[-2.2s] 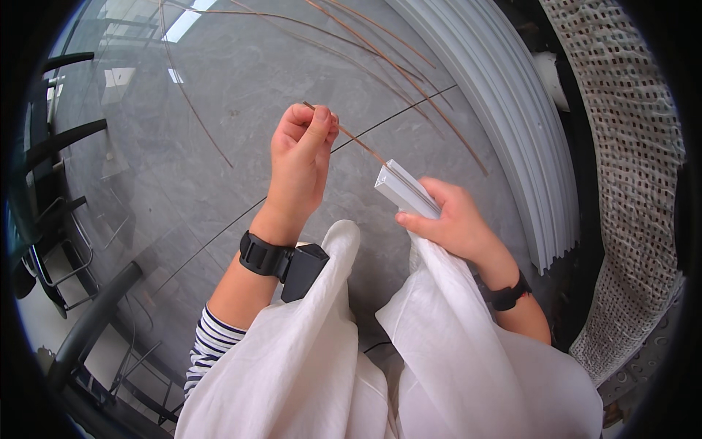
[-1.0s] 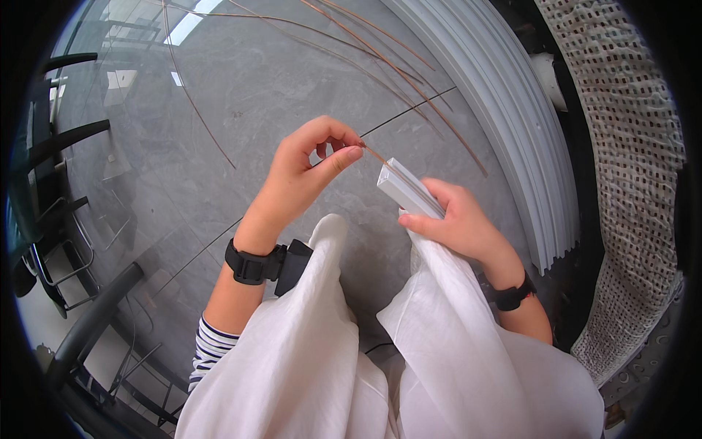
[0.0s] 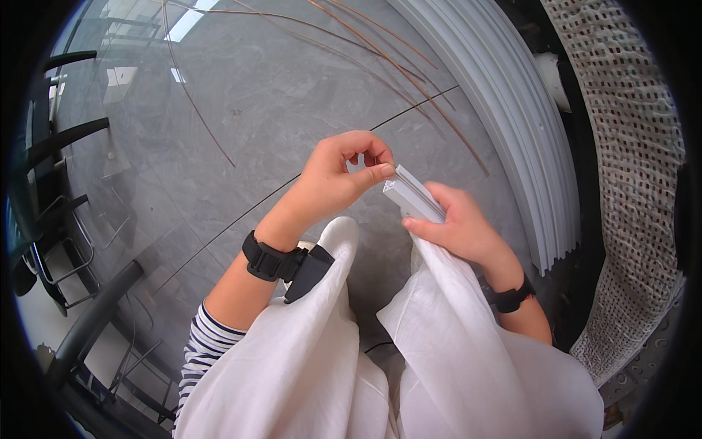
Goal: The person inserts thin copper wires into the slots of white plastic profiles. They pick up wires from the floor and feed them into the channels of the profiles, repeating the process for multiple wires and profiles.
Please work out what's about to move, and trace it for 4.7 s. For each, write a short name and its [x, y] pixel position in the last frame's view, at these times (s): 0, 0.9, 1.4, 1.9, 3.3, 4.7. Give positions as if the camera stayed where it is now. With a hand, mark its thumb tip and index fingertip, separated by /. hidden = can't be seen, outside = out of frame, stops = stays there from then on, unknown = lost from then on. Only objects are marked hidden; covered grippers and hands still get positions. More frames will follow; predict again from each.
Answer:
thin copper wire: [185, 92] [185, 92] [194, 93] [267, 106] [257, 114] [261, 106]
left hand: [388, 171]/[382, 169] [215, 132]/[222, 116] [254, 137]/[256, 134] [342, 143]/[352, 138] [341, 151]/[338, 152] [333, 154]/[342, 149]
right hand: [407, 223]/[412, 207] [407, 219]/[419, 204] [411, 206]/[431, 192] [421, 203]/[441, 190] [422, 207]/[441, 194] [415, 213]/[437, 202]

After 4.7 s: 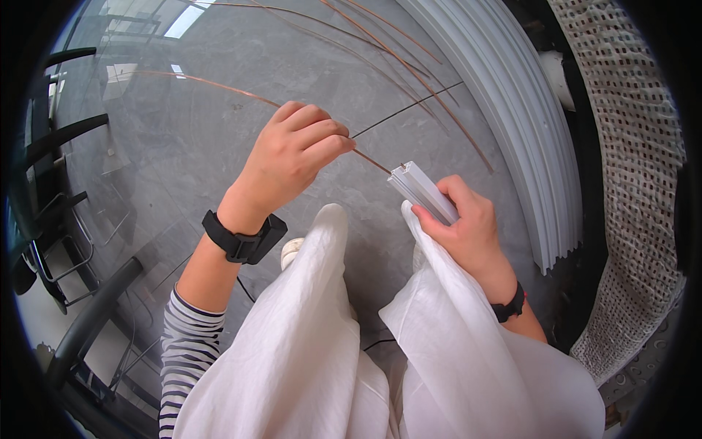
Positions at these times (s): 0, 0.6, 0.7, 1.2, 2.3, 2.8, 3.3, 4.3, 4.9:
thin copper wire: [263, 100] [264, 101] [268, 99] [291, 89] [283, 81] [292, 88] [290, 91] [330, 127] [358, 145]
left hand: [336, 149]/[345, 144] [340, 151]/[345, 148] [345, 155]/[349, 150] [260, 85]/[243, 74] [250, 58]/[265, 66] [320, 115]/[329, 120] [287, 83]/[291, 92] [370, 157]/[365, 164] [366, 146]/[358, 158]

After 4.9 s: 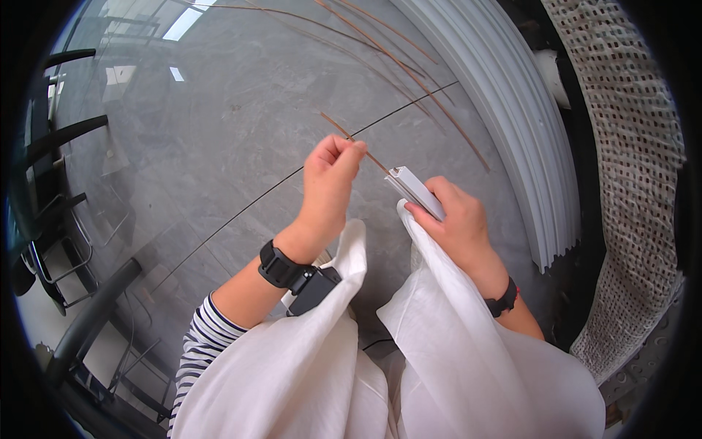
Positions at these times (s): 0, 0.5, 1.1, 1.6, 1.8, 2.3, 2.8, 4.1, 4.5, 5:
thin copper wire: [356, 144] [368, 153] hidden hidden hidden hidden hidden hidden hidden hidden
white plastic profile: [417, 194] [416, 192] [416, 186] [335, 161] [374, 102] [466, 27] [457, 38] stops
left hand: [364, 145]/[356, 156] [341, 150]/[347, 139] [394, 169]/[389, 160] [136, 90]/[148, 81] [193, 72]/[208, 57] [260, 104]/[268, 92] [269, 113]/[277, 104] [297, 131]/[301, 129] [313, 132]/[317, 129] [314, 136]/[318, 132]
right hand: [413, 208]/[429, 195] [412, 207]/[429, 193] [413, 214]/[430, 186] [483, 254]/[496, 235] [488, 248]/[505, 230] [529, 168]/[545, 161] [516, 151]/[534, 143] unknown

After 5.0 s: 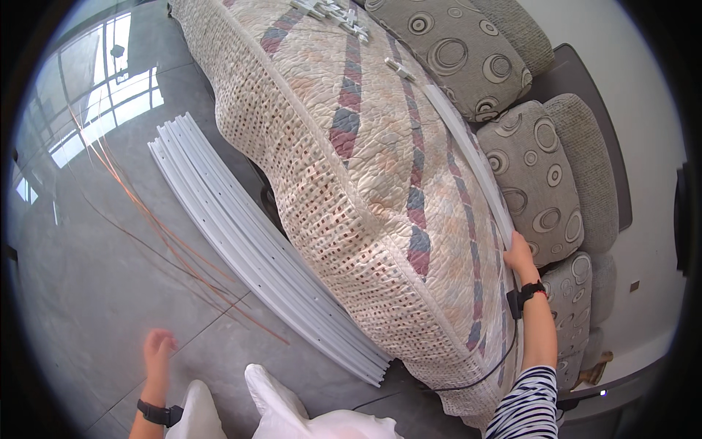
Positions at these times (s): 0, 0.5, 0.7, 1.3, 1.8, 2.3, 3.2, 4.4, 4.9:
white plastic profile: [483, 170] [454, 195] [402, 209] [220, 332] [197, 335] [193, 334] [197, 358] [223, 357] [230, 312]
white plastic profile: [479, 173] [449, 200] [394, 217] [228, 334] [202, 340] [196, 342] [136, 344] [134, 322] [153, 340]
left hand: [168, 338]/[170, 336] [171, 338]/[173, 335] [190, 342]/[192, 335] [207, 335]/[202, 323] [186, 332]/[182, 329] [176, 335]/[177, 333] [63, 292]/[69, 288] [55, 283]/[47, 275] [176, 346]/[170, 339]
right hand: [506, 251]/[511, 235] [499, 304]/[506, 286] [476, 348]/[486, 328] [311, 390]/[310, 386] [279, 375]/[281, 369] [271, 367]/[272, 367] [329, 400]/[334, 390] [323, 401]/[328, 387] [327, 394]/[322, 385]

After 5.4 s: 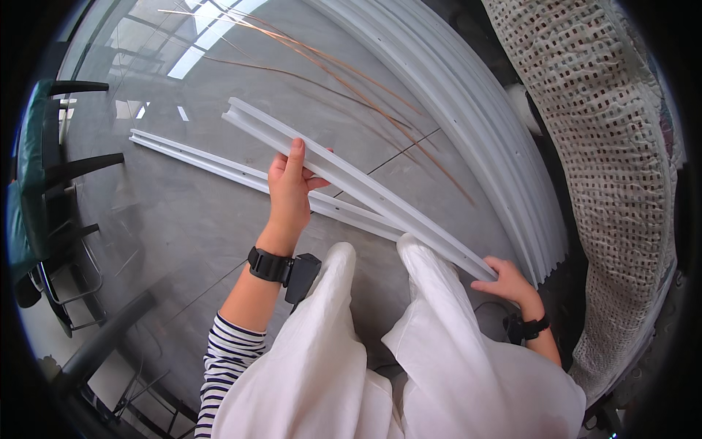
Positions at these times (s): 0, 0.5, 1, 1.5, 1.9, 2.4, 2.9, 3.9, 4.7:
white plastic profile: [367, 192] [412, 214] [422, 202] [457, 202] [447, 216] [445, 223] [447, 224] [445, 217] [437, 222]
thin copper wire: hidden hidden hidden [310, 82] [298, 128] [287, 153] [299, 159] [294, 149] [299, 153]
left hand: [298, 140]/[311, 146] [386, 183]/[381, 191] [357, 165]/[369, 151] [371, 155]/[375, 154] [368, 164]/[370, 161] [374, 172]/[376, 169] [371, 178]/[376, 178] [363, 171]/[366, 174] [363, 180]/[364, 181]
right hand: [473, 287]/[478, 274] [411, 236]/[416, 205] [425, 219]/[436, 202] [460, 230]/[473, 207] [456, 246]/[466, 221] [454, 251]/[466, 235] [458, 252]/[468, 237] [452, 253]/[455, 212] [448, 257]/[448, 218]

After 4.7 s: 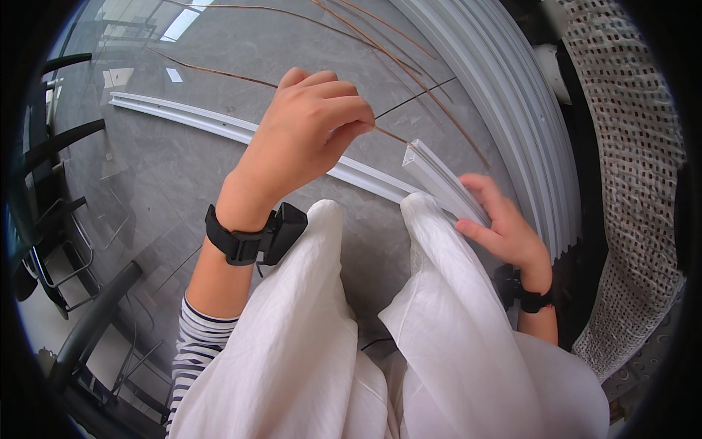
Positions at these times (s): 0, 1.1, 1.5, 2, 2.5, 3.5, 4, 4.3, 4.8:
white plastic profile: [448, 184] [436, 189] [434, 190] [433, 188] [430, 194] [428, 185] [422, 179] [426, 179] [433, 179]
thin copper wire: [272, 86] [306, 72] [304, 78] [314, 80] [305, 81] [329, 101] [350, 118] [359, 112] [397, 146]
left hand: [360, 126]/[361, 127] [312, 79]/[318, 81] [288, 69]/[303, 66] [373, 129]/[377, 136] [323, 95]/[327, 102] [299, 79]/[308, 85] [371, 132]/[374, 133] [332, 107]/[328, 89] [373, 159]/[398, 141]
right hand: [458, 227]/[460, 181] [445, 228]/[444, 185] [445, 230]/[444, 186] [445, 228]/[445, 184] [442, 234]/[440, 190] [441, 226]/[438, 181] [434, 219]/[433, 175] unknown

